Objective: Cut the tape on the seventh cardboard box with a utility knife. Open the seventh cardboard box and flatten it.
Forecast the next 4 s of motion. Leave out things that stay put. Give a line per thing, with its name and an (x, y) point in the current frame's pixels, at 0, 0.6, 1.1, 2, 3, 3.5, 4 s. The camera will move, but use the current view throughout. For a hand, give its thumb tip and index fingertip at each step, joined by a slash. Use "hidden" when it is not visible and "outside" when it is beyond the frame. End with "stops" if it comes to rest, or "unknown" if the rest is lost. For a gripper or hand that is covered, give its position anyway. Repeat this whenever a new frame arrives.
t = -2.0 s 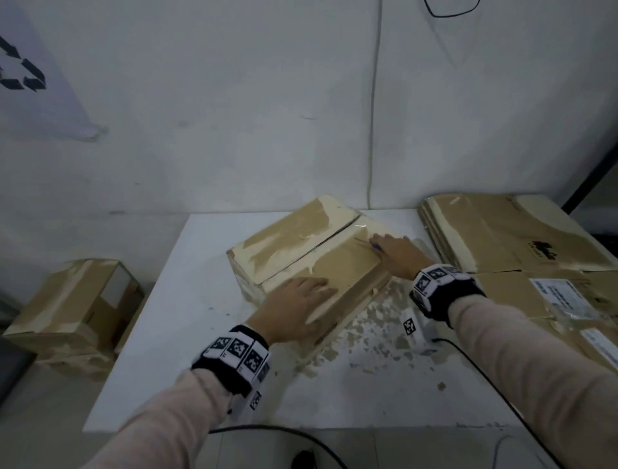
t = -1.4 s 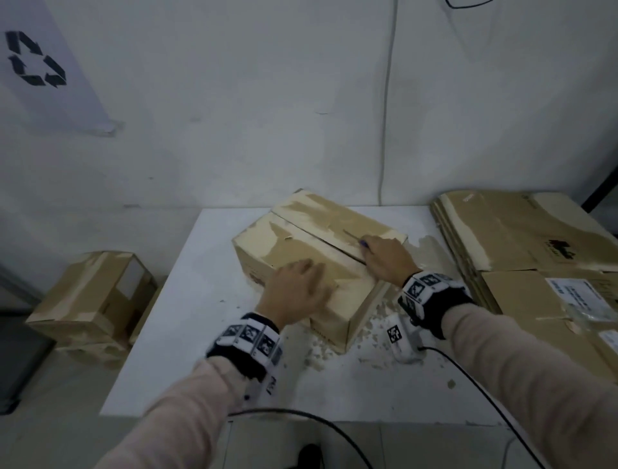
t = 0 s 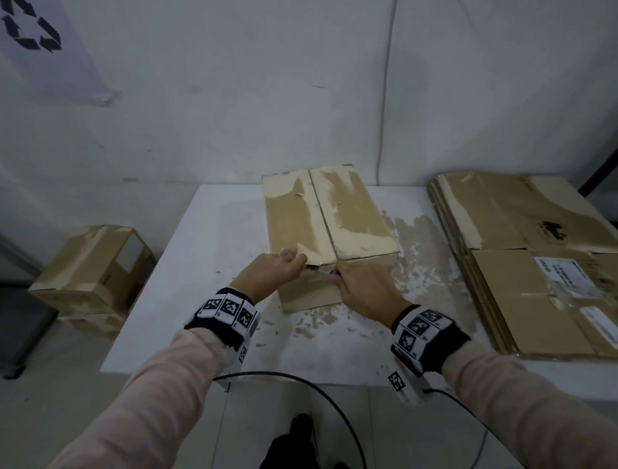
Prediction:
cardboard box with red-bordered hazard label: (326, 232) (327, 233) (328, 230) (329, 227) (326, 230) (320, 229) (325, 245)
blue utility knife: (328, 272) (395, 252) (411, 288) (412, 310) stops
left hand: (277, 274)/(292, 264) (296, 262)/(297, 267) (303, 265)/(294, 273) (306, 245)/(301, 229) (246, 233)/(231, 245) (263, 276)/(250, 271) (311, 290)/(299, 281)
right hand: (333, 270)/(341, 274) (388, 251)/(404, 266) (416, 290)/(422, 305) (359, 184)/(369, 197) (355, 237)/(372, 237) (320, 223)/(334, 219) (363, 159)/(378, 187)

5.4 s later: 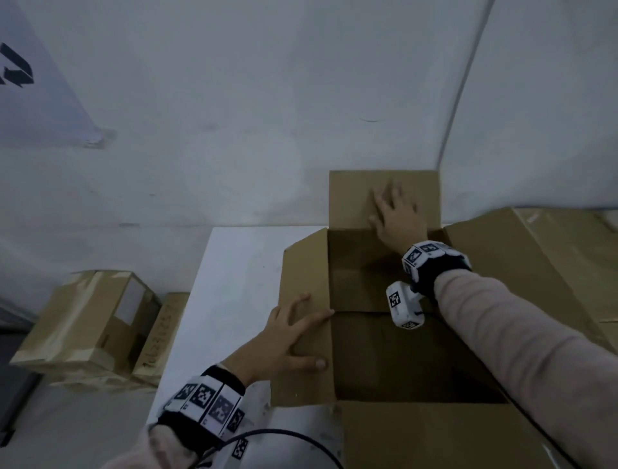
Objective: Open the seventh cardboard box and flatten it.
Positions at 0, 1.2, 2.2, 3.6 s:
cardboard box with red-bordered hazard label: (396, 324) (428, 361) (381, 340) (393, 343)
left hand: (328, 365)/(336, 315) (370, 397)/(360, 368) (317, 391)/(299, 312) (437, 419)/(355, 324)
right hand: (372, 217)/(375, 189) (592, 323)/(572, 306) (428, 307)/(439, 291) (450, 318)/(446, 302)

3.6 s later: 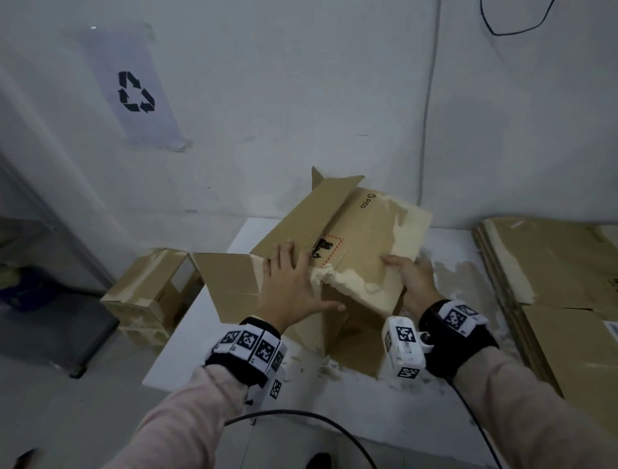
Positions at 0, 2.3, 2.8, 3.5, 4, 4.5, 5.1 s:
cardboard box with red-bordered hazard label: (333, 266) hidden hidden (319, 247) (327, 253) (344, 263) (338, 325)

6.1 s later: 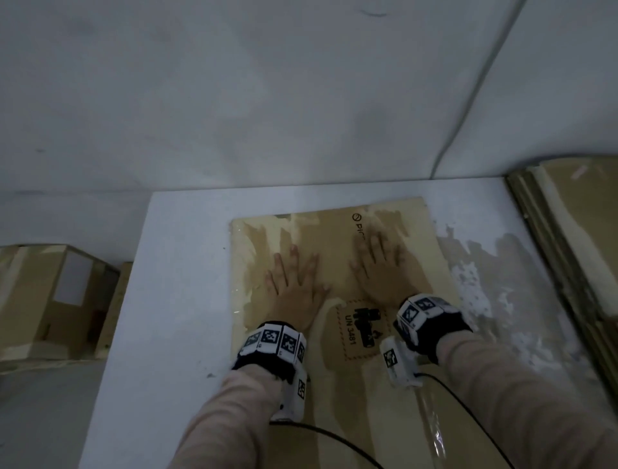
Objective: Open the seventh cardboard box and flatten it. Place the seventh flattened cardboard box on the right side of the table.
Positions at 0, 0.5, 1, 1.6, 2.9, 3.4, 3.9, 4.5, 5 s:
cardboard box with red-bordered hazard label: (348, 334) (366, 379) (387, 446) outside outside outside outside outside outside
left hand: (330, 283)/(313, 251) (330, 309)/(322, 279) (308, 463)/(290, 421) outside outside outside outside/(616, 370) (548, 454)/(525, 427) outside
right hand: (349, 258)/(357, 238) (340, 356)/(337, 330) (432, 455)/(412, 374) outside/(513, 448) outside outside outside outside (371, 460)/(355, 457)

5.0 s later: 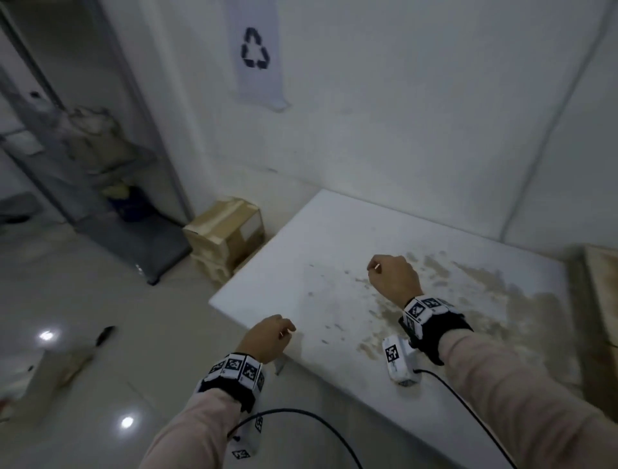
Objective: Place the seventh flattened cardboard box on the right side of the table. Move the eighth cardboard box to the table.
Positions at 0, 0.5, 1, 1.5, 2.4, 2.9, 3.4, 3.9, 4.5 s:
cardboard box with blank white label: (225, 230) (225, 230) (225, 230) (225, 230) (220, 226) (209, 200) (216, 166) (277, 179) (371, 248)
left hand: (288, 329)/(293, 326) (178, 284)/(186, 284) (153, 234)/(160, 235) (149, 213)/(155, 216) (193, 219)/(190, 222) (175, 195)/(174, 198) (167, 156)/(175, 161) (213, 176)/(224, 173) (297, 238)/(304, 234)
right hand: (375, 272)/(368, 274) (241, 231)/(240, 235) (209, 201)/(210, 207) (199, 202)/(199, 203) (215, 229)/(230, 232) (202, 201)/(218, 203) (201, 169)/(218, 170) (251, 188)/(277, 189) (354, 269)/(387, 266)

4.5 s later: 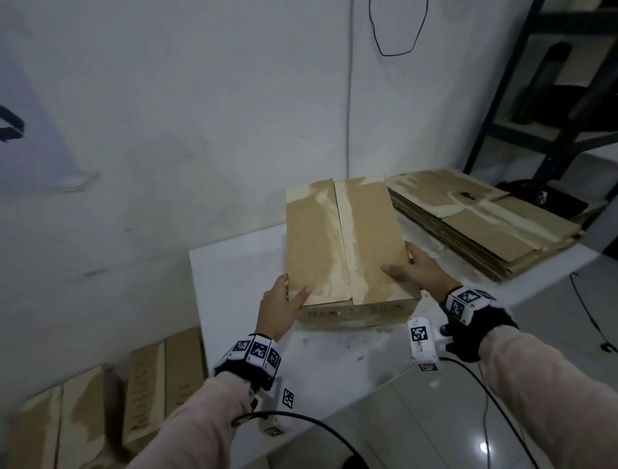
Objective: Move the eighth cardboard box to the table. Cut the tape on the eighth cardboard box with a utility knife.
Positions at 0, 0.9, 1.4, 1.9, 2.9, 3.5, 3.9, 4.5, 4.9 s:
blue utility knife: (443, 283) (443, 283) (443, 283) (443, 283) (445, 284) (392, 201) (329, 188) (308, 193) (309, 194)
cardboard box with blank white label: (348, 250) (358, 214) (345, 218) (335, 226) (325, 241) (332, 240) (323, 249) (328, 244) (328, 244)
left hand: (314, 283)/(298, 280) (337, 246)/(321, 227) (339, 199)/(339, 211) (313, 246)/(311, 256) (323, 235)/(293, 232) (318, 231)/(291, 228) (308, 214)/(289, 205) stops
right hand: (380, 266)/(390, 247) (386, 174)/(380, 168) (366, 193)/(366, 192) (376, 197)/(375, 190) (444, 285)/(448, 277) (396, 207)/(401, 204) (333, 189)/(334, 194) (312, 197)/(315, 200) (314, 198)/(317, 202)

